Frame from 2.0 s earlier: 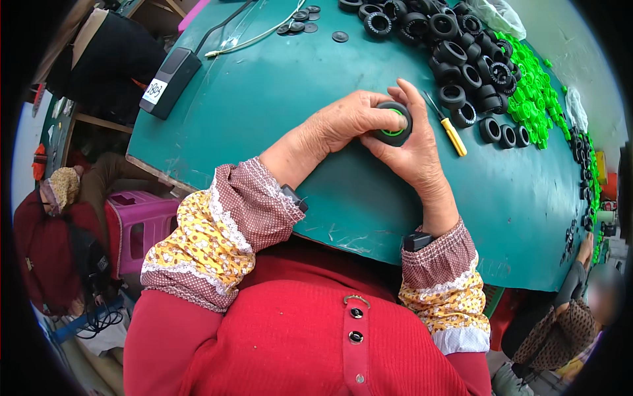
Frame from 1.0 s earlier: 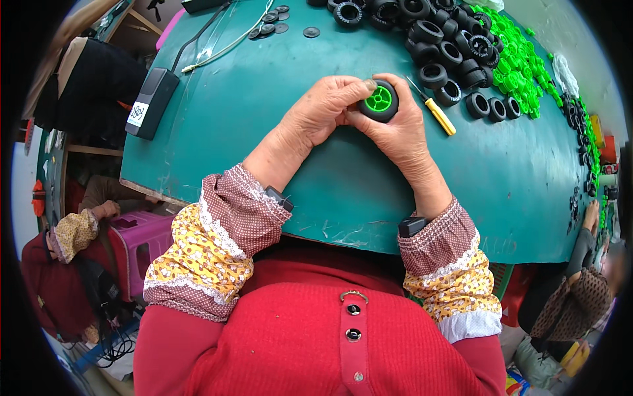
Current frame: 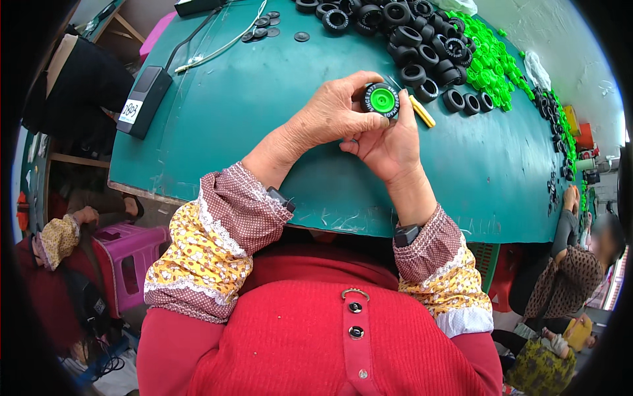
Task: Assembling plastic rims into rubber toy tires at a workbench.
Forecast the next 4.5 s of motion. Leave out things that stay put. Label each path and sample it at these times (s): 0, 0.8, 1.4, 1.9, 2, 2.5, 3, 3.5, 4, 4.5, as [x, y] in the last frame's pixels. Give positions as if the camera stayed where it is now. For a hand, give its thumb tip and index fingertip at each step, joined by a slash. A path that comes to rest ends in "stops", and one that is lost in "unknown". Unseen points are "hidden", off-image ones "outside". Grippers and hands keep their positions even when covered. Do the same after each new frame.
black toy wheel with green rim: [382, 100] [344, 85] [355, 90] [370, 101] [378, 105] [418, 115] [374, 97] [369, 91] [379, 102] [470, 167]
left hand: [384, 122]/[382, 85] [334, 57]/[348, 62] [356, 78]/[366, 81] [359, 77]/[379, 81] [363, 72]/[384, 79] [414, 95]/[424, 103] [377, 93]/[384, 95] [368, 70]/[380, 83] [371, 81]/[382, 91] [356, 82]/[365, 93]
right hand: [405, 92]/[358, 93] [330, 104]/[347, 63] [337, 104]/[348, 71] [363, 118]/[381, 79] [370, 125]/[389, 83] [402, 129]/[427, 96] [353, 110]/[364, 81] [352, 107]/[361, 79] [362, 111]/[373, 86] [451, 169]/[477, 152]

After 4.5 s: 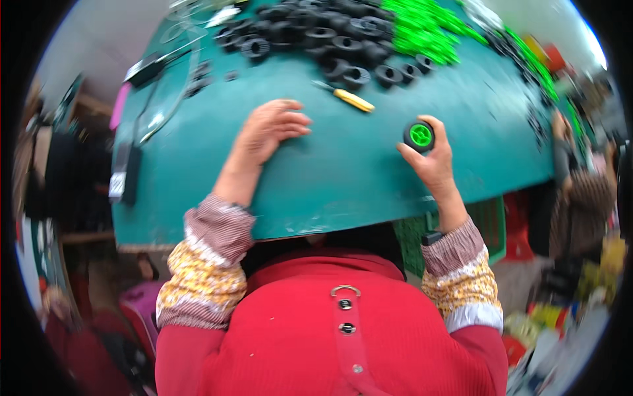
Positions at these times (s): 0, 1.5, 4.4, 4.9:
black toy wheel with green rim: [419, 136] [517, 187] hidden hidden
right hand: [400, 144]/[421, 119] [502, 186]/[519, 173] [393, 80]/[392, 58] [353, 91]/[360, 67]

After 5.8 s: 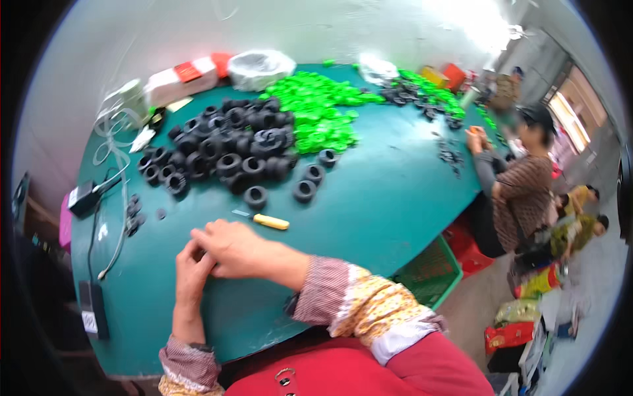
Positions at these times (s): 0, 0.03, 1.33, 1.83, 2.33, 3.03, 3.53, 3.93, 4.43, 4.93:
black rubber toy tire: hidden hidden [220, 253] [216, 238] [217, 241] [230, 238] [233, 237] [234, 240] stops
green plastic rim: hidden hidden [323, 134] [223, 221] [217, 233] [236, 248] [238, 239] [239, 243] stops
left hand: [218, 251]/[214, 240] [216, 249]/[215, 238] [209, 244]/[215, 236] [198, 236]/[211, 231] [199, 238]/[210, 229] [242, 252]/[222, 229] [243, 243]/[227, 225] [251, 252]/[231, 228] [254, 256]/[234, 233] [247, 253]/[234, 231]
right hand: [217, 266]/[204, 238] [219, 263]/[206, 232] [328, 128]/[321, 129] [229, 213]/[218, 217] [216, 240]/[214, 220] [240, 204]/[217, 222] [241, 204]/[224, 218] [244, 202]/[222, 223] [248, 202]/[224, 224] [236, 207]/[225, 218]

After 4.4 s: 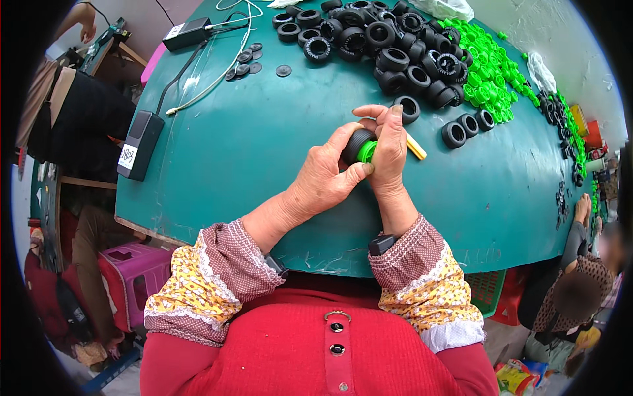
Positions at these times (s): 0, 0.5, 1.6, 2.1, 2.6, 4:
black rubber toy tire: [359, 147] [359, 143] [344, 134] [350, 135] [328, 117] [334, 142]
green plastic rim: [368, 151] [367, 148] [345, 137] [337, 128] [327, 120] hidden
left hand: [374, 169]/[363, 130] [367, 160]/[365, 128] [347, 132]/[350, 122] [346, 146]/[348, 118] [333, 121]/[337, 112] [339, 159]/[330, 159]
right hand: [402, 106]/[356, 115] [386, 104]/[358, 109] [349, 130]/[345, 123] [342, 124]/[342, 117] [340, 126]/[342, 107] [340, 138]/[335, 137]

